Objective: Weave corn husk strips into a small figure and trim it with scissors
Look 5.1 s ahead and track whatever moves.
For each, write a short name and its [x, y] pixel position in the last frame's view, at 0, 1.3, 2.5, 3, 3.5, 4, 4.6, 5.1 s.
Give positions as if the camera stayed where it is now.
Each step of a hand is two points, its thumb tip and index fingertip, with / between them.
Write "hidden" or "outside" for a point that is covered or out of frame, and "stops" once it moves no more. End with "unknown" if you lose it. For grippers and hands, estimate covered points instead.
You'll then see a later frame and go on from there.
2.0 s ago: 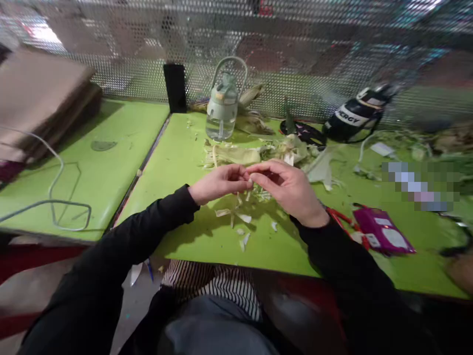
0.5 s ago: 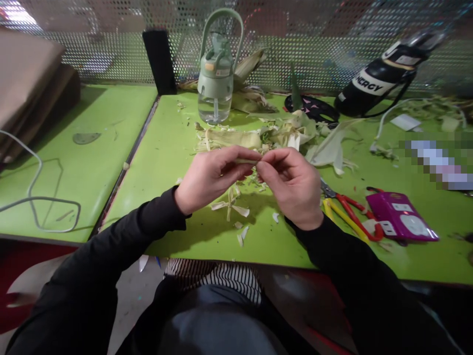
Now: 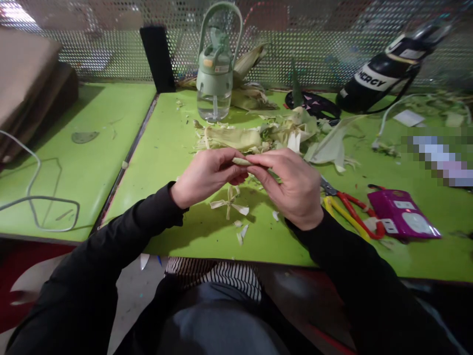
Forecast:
left hand: [245, 169]/[248, 171] [246, 171]/[245, 177] [251, 170]/[244, 176] [253, 163]/[247, 171] [254, 170]/[247, 165] [256, 168]/[249, 168] [260, 169]/[246, 162] [264, 167]/[249, 163]
right hand: [247, 169]/[241, 163] [248, 170]/[241, 166] [254, 165]/[251, 166] [255, 170]/[244, 164] [253, 164]/[252, 162] [251, 169]/[249, 165] [250, 169]/[249, 159] [255, 169]/[250, 171]

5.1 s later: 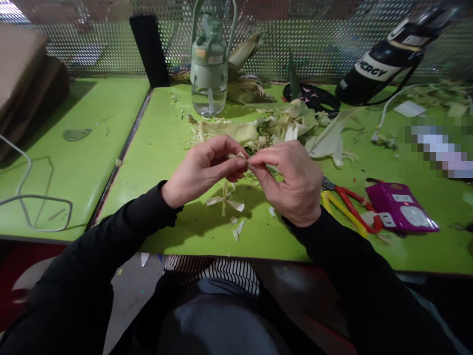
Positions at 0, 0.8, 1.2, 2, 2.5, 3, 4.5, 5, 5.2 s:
left hand: [257, 160]/[243, 158] [259, 163]/[243, 167] [260, 162]/[245, 164] [254, 172]/[234, 167] [247, 170]/[243, 164] [245, 166]/[237, 164] [250, 164]/[242, 163] [249, 162]/[242, 164] [245, 165]/[239, 165]
right hand: [249, 164]/[244, 166] [256, 162]/[254, 160] [255, 165]/[253, 164] [249, 164]/[253, 161] [249, 167]/[247, 165] [248, 163]/[250, 158] [248, 166]/[252, 162] [250, 165]/[256, 162] [248, 169]/[254, 166]

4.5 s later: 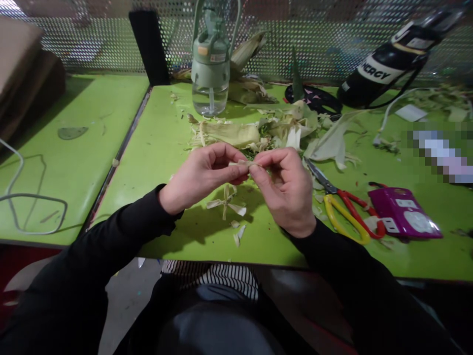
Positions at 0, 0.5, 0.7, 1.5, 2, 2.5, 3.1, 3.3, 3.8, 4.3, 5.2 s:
rolled corn husk strip: [245, 164] [250, 164] [250, 167] [245, 165] [246, 164] [231, 183] [235, 184] [232, 187] [234, 195] [238, 194] [240, 192]
small corn husk figure: [225, 203] [225, 203] [225, 203] [225, 203] [225, 203] [226, 204] [239, 192] [237, 193] [239, 201] [238, 195] [239, 193]
left hand: [253, 168]/[245, 166] [253, 165]/[245, 167] [248, 168]/[241, 167] [258, 169]/[247, 166] [255, 169]/[244, 166] [222, 203]/[218, 196] [240, 194]/[244, 184] [240, 199]/[243, 189] [242, 204]/[243, 197] [241, 194]/[238, 191] [243, 192]/[240, 189]
right hand: [251, 168]/[256, 165] [253, 168]/[259, 165] [251, 172]/[257, 169] [252, 167]/[256, 160] [242, 170]/[247, 164] [239, 186]/[240, 184] [244, 188]/[242, 187] [242, 191]/[239, 190] [245, 206]/[235, 209] [244, 205]/[234, 204] [243, 200]/[234, 204]

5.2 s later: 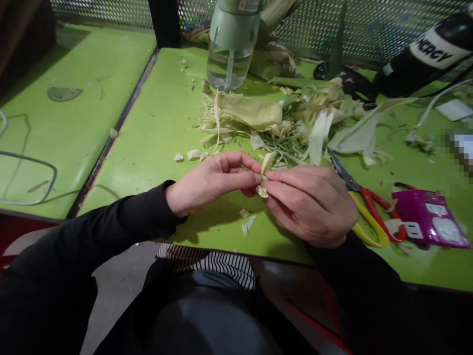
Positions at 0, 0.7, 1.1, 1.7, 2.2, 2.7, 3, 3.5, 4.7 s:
rolled corn husk strip: [262, 178] [251, 179] [248, 180] [270, 193] [261, 174] [251, 155] [246, 143] [263, 170] [256, 165]
small corn husk figure: [263, 178] [268, 174] [270, 175] [267, 187] [235, 139] [220, 121] [244, 142] [259, 167] [252, 162]
thin husk tying strand: hidden hidden hidden hidden hidden [297, 161] [296, 154] [259, 139] [257, 159]
left hand: [266, 178]/[262, 175] [270, 191]/[262, 183] [269, 188]/[258, 184] [272, 191]/[256, 186] [242, 130]/[226, 132] [223, 102]/[205, 107] [245, 141]/[228, 140] [259, 166]/[244, 165] [259, 162]/[244, 159]
right hand: [263, 188]/[253, 191] [265, 176]/[272, 175] [263, 174]/[268, 179] [258, 177]/[264, 178] [362, 117]/[358, 121] [295, 168]/[300, 168] [294, 155]/[295, 160] [259, 144]/[268, 141] [256, 166]/[256, 162]

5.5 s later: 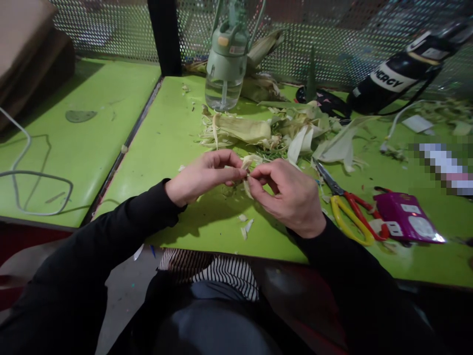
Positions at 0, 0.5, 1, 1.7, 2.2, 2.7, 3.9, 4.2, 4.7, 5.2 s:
rolled corn husk strip: hidden hidden hidden hidden [254, 174] hidden [267, 196] [266, 194] [263, 180] [265, 187]
small corn husk figure: [247, 174] [246, 173] [254, 177] [255, 177] [246, 171] [249, 176] [261, 185] [261, 184] [254, 175] [242, 187]
left hand: [254, 175]/[241, 171] [249, 173]/[242, 172] [249, 177]/[249, 179] [253, 179]/[250, 177] [253, 169]/[242, 168] [258, 172]/[244, 171] [266, 188]/[268, 164] [264, 188]/[270, 178] [258, 172]/[249, 166] [247, 192]/[248, 165]
right hand: [251, 177]/[249, 182] [253, 177]/[253, 185] [251, 182]/[252, 180] [258, 181]/[259, 188] [249, 183]/[251, 169] [252, 181]/[251, 175] [253, 173]/[257, 177] [251, 177]/[255, 177] [263, 178]/[257, 182] [253, 193]/[242, 196]

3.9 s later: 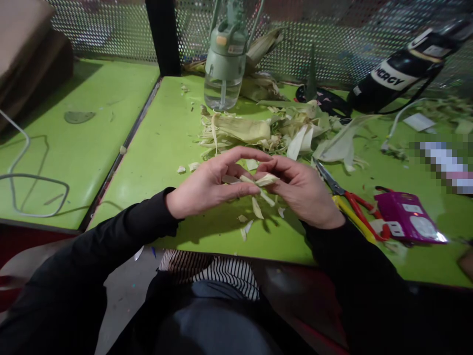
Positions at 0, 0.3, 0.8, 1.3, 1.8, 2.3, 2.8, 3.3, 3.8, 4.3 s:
rolled corn husk strip: [266, 197] [266, 195] [262, 181] [264, 188] [266, 195] [268, 202] [267, 198] [269, 211] [271, 223] [268, 201]
small corn husk figure: [260, 186] [260, 186] [254, 176] [241, 188] [257, 204] [261, 190] [257, 190] [247, 200] [265, 213] [257, 189]
left hand: [265, 190]/[267, 165] [263, 190]/[270, 179] [257, 173]/[248, 167] [246, 193]/[247, 166] [249, 203]/[268, 171] [262, 193]/[266, 189] [263, 186]/[257, 182] [251, 201]/[248, 192] [269, 215]/[269, 190] [266, 192]/[260, 188]
right hand: [252, 174]/[257, 178] [250, 178]/[254, 178] [263, 179]/[256, 183] [252, 194]/[242, 197] [248, 192]/[256, 199] [252, 185]/[257, 191] [283, 161]/[285, 190] [251, 202]/[255, 207] [260, 161]/[264, 176] [285, 161]/[287, 190]

